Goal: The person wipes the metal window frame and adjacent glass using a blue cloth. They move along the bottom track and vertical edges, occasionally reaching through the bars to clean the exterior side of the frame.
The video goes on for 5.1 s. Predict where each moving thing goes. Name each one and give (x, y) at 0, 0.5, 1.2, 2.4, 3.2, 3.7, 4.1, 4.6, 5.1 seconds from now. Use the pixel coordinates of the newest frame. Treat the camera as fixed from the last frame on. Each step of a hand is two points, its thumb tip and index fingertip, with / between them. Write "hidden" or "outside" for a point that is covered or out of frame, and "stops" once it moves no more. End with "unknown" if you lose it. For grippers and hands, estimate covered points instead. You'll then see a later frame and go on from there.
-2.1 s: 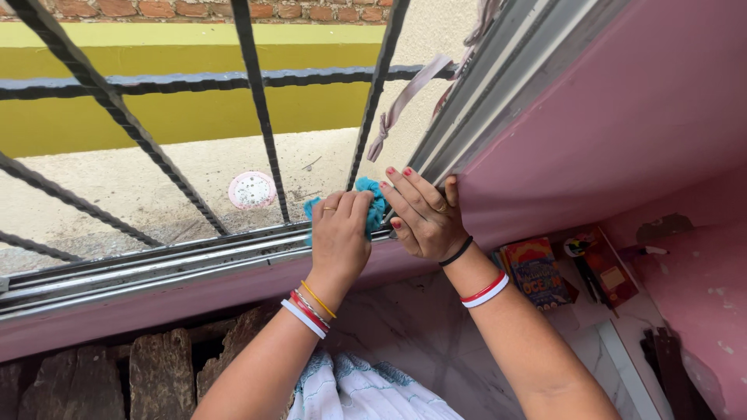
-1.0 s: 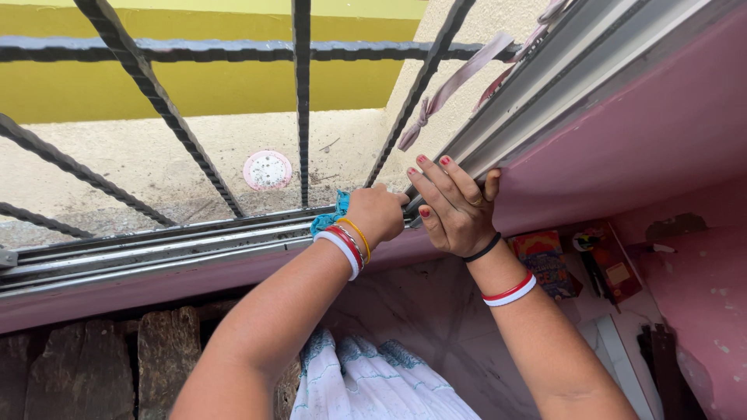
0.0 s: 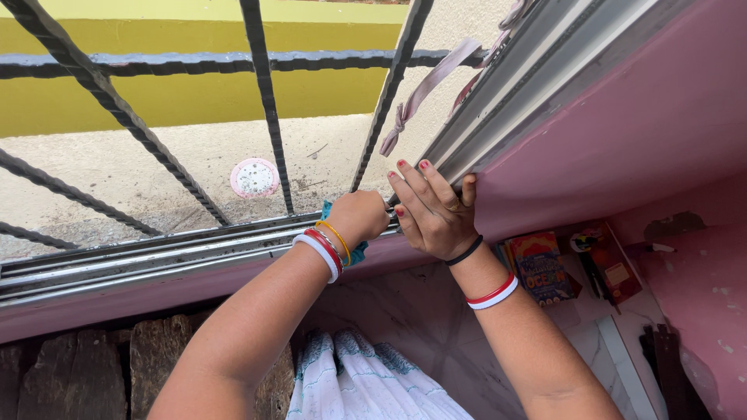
blue cloth: (342, 233) (300, 226) (284, 233) (298, 252) (313, 228) (318, 219) (323, 213) (330, 191) (345, 214)
left hand: (382, 218)/(377, 217) (359, 222)/(357, 216) (330, 231)/(324, 224) (337, 235)/(347, 210) (327, 225)/(334, 206) (339, 230)/(346, 213) (335, 229)/(350, 211) (335, 210)/(329, 192) (369, 240)/(374, 218)
right hand: (399, 203)/(393, 173) (395, 228)/(384, 213) (373, 219)/(372, 203) (357, 210)/(348, 210) (353, 206)/(347, 199) (366, 224)/(354, 210) (369, 220)/(352, 208) (356, 204)/(356, 195) (382, 218)/(372, 207)

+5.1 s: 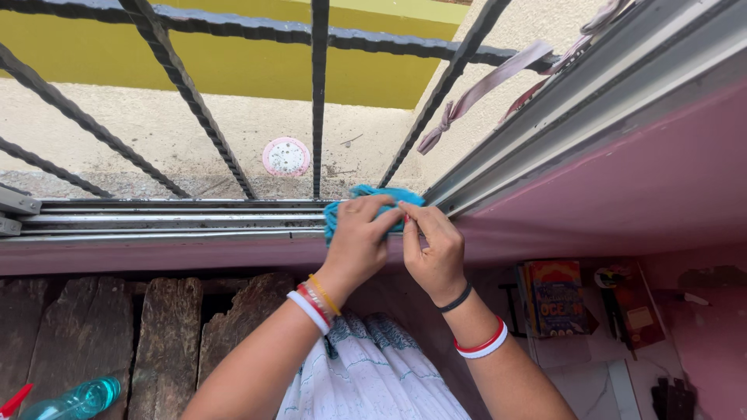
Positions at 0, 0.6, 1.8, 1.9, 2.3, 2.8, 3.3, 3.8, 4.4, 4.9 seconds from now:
blue cloth: (373, 205) (323, 204) (326, 214) (282, 212) (172, 210) (89, 227) (145, 225) (129, 230) (81, 220) (52, 229)
left hand: (394, 236)/(402, 215) (363, 224)/(359, 208) (341, 233)/(348, 219) (291, 235)/(302, 223) (174, 223)/(176, 213) (92, 244)/(101, 231) (197, 240)/(185, 231) (155, 239)/(146, 239) (101, 224)/(73, 213) (68, 230)/(46, 223)
right hand: (411, 216)/(403, 203) (398, 215)/(391, 204) (370, 219)/(361, 212) (350, 223)/(342, 218) (299, 215)/(290, 210) (236, 227)/(227, 226) (211, 232)/(199, 229) (222, 224)/(214, 226) (216, 229)/(207, 227) (195, 235)/(179, 226)

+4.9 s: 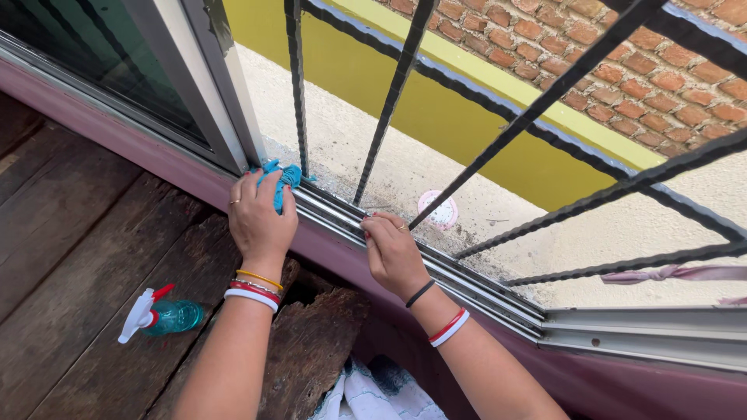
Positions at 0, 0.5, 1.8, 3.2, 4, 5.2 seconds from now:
blue cloth: (280, 180) (306, 190) (464, 281) (456, 268) (439, 268) (503, 283)
left hand: (288, 186)/(279, 174) (316, 202)/(310, 188) (461, 303)/(474, 283) (450, 281)/(479, 276) (481, 307)/(489, 302) (508, 326)/(523, 317)
right hand: (368, 238)/(362, 225) (369, 234)/(362, 227) (506, 283)/(506, 280) (527, 328)/(526, 304) (518, 318)/(513, 298) (538, 309)/(528, 294)

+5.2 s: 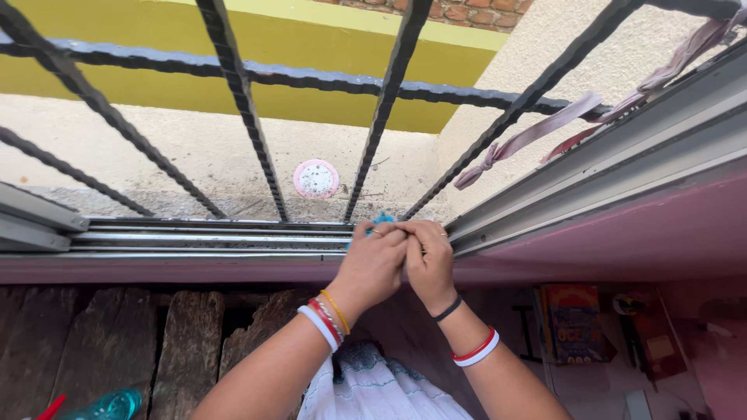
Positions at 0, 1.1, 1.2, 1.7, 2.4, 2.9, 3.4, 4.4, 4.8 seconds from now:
blue cloth: (379, 224) (135, 234) (180, 234) (75, 245) (11, 300) (22, 306) outside outside outside
left hand: (400, 260)/(408, 245) (165, 252)/(173, 236) (202, 252)/(205, 240) (98, 253)/(79, 241) outside outside outside outside outside
right hand: (413, 233)/(399, 224) (236, 248)/(225, 244) (229, 245)/(221, 242) (177, 259)/(163, 249) outside outside outside outside outside

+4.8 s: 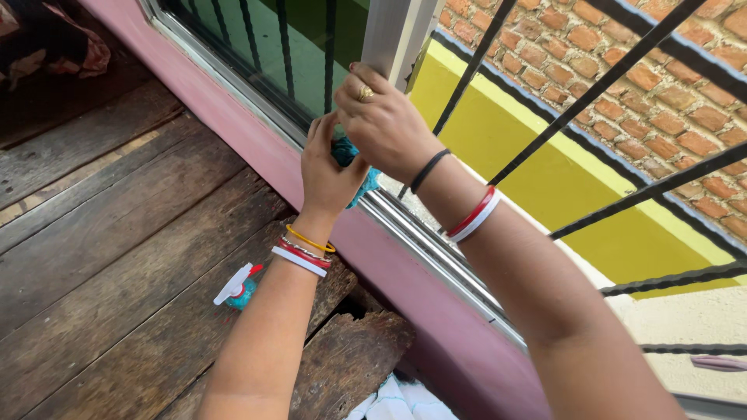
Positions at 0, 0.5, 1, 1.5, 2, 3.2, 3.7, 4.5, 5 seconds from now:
blue cloth: (353, 163) (352, 179) (377, 189) (345, 161) (369, 175) (559, 319) outside (737, 300) outside
metal-framed sliding glass pane: (280, 58) (285, 64) (315, 67) (274, 56) (290, 79) stops
metal-framed sliding glass pane: hidden hidden (333, 68) (355, 54) (334, 64) (533, 179) (608, 219) (640, 223) (640, 223)
left hand: (375, 150)/(347, 111) (377, 154)/(351, 119) (404, 181)/(374, 150) (366, 151)/(344, 126) (388, 166)/(367, 139) (574, 299)/(554, 288) outside (724, 330)/outside (696, 355)/outside
right hand: (353, 124)/(349, 107) (348, 133)/(352, 125) (379, 171)/(369, 150) (367, 162)/(347, 132) (388, 155)/(386, 132) (610, 329)/(614, 325) outside outside (718, 384)/outside

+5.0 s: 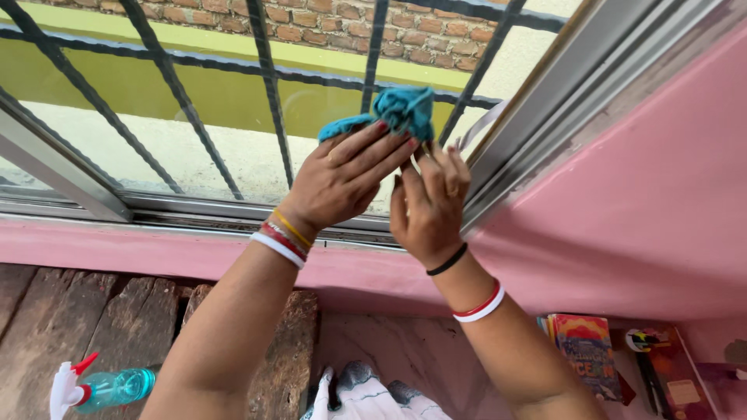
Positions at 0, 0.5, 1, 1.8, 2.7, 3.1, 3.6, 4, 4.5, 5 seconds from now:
blue cloth: (390, 117) (474, 32) (380, 25) outside (122, 46) (58, 83) outside (271, 29) (368, 107) (479, 28)
left hand: (378, 167)/(405, 141) (449, 133)/(466, 80) (353, 109)/(372, 71) (324, 46)/outside outside (175, 112)/(99, 85) (210, 69)/(149, 19) (299, 98)/(286, 47) (338, 145)/(380, 114) unknown
right hand: (397, 176)/(401, 152) (442, 133)/(464, 70) (327, 106)/(353, 50) (295, 52)/outside outside (126, 133)/(58, 85) (201, 85)/(167, 13) (300, 111)/(297, 44) (366, 165)/(383, 129) (452, 60)/outside

